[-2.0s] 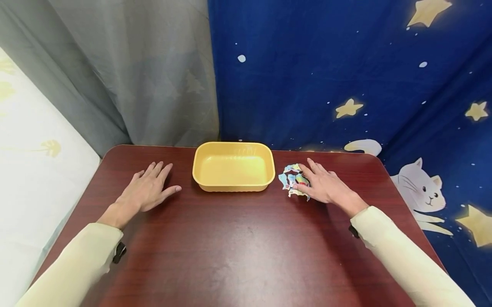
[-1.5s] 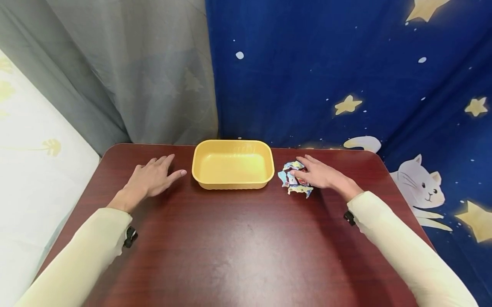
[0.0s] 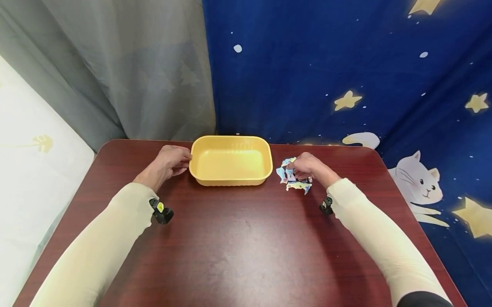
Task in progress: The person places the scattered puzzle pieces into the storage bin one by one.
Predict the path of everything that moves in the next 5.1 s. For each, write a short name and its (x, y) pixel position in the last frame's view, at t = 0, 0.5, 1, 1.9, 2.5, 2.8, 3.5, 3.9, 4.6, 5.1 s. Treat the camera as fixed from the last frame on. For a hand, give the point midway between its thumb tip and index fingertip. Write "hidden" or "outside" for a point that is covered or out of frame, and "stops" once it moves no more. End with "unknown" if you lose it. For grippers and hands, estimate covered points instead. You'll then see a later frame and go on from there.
light blue and white puzzle piece: (290, 174) (290, 174) (290, 177) (290, 175) (288, 171) (287, 165) (282, 154) (276, 151) (262, 148) (254, 147)
right hand: (286, 169) (286, 172) (287, 174) (287, 173) (286, 169) (283, 161) (279, 150) (274, 148) (261, 144) (253, 144)

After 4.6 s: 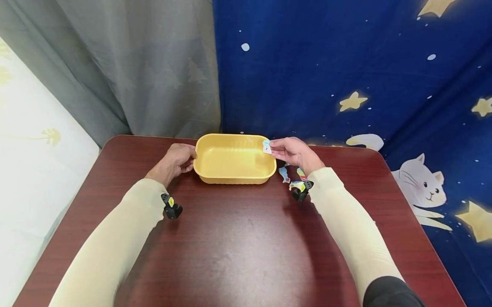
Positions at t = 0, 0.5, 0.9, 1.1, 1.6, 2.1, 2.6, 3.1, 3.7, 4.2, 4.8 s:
light blue and white puzzle piece: (267, 147) (259, 146) (250, 145) (247, 145) (237, 148) (227, 152) (221, 153) (214, 155) stops
right hand: (266, 143) (257, 143) (249, 141) (245, 141) (235, 144) (225, 148) (219, 150) (213, 151) stops

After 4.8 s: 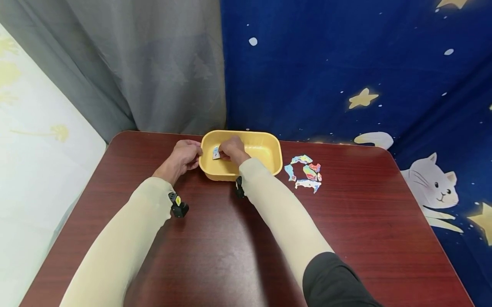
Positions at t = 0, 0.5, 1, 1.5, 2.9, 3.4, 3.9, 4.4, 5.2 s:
right hand: (216, 151) (217, 152) (221, 152) (219, 153) (221, 149) (234, 138) (240, 141) (248, 141) (268, 143)

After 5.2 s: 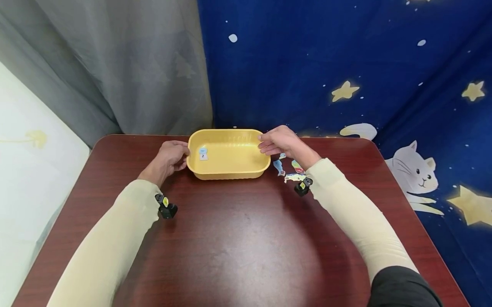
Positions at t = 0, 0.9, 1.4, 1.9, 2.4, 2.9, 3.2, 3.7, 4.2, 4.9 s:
right hand: (254, 140) (280, 143) (290, 150) (293, 157) (295, 160) (295, 162) (297, 165) (295, 167) (295, 167) (292, 162)

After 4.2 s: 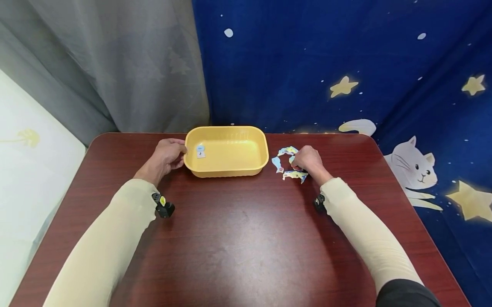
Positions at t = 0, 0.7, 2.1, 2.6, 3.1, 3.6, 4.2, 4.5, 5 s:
green and red puzzle piece: (294, 163) (294, 163) (293, 140) (286, 137) (276, 135) (262, 134) (246, 136) (241, 138) (232, 141)
right hand: (293, 164) (291, 159) (289, 136) (285, 134) (275, 133) (262, 132) (246, 135) (241, 136) (232, 140)

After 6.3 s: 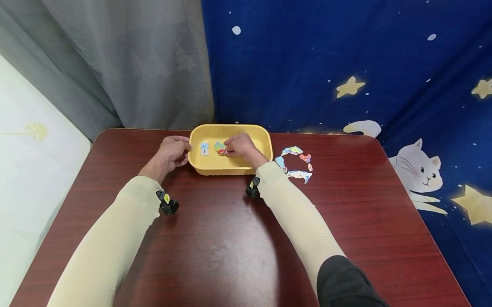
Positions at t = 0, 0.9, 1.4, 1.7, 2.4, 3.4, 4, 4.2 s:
right hand: (220, 147) (217, 147) (218, 147) (217, 147) (218, 147) (229, 137) (244, 129) (249, 127)

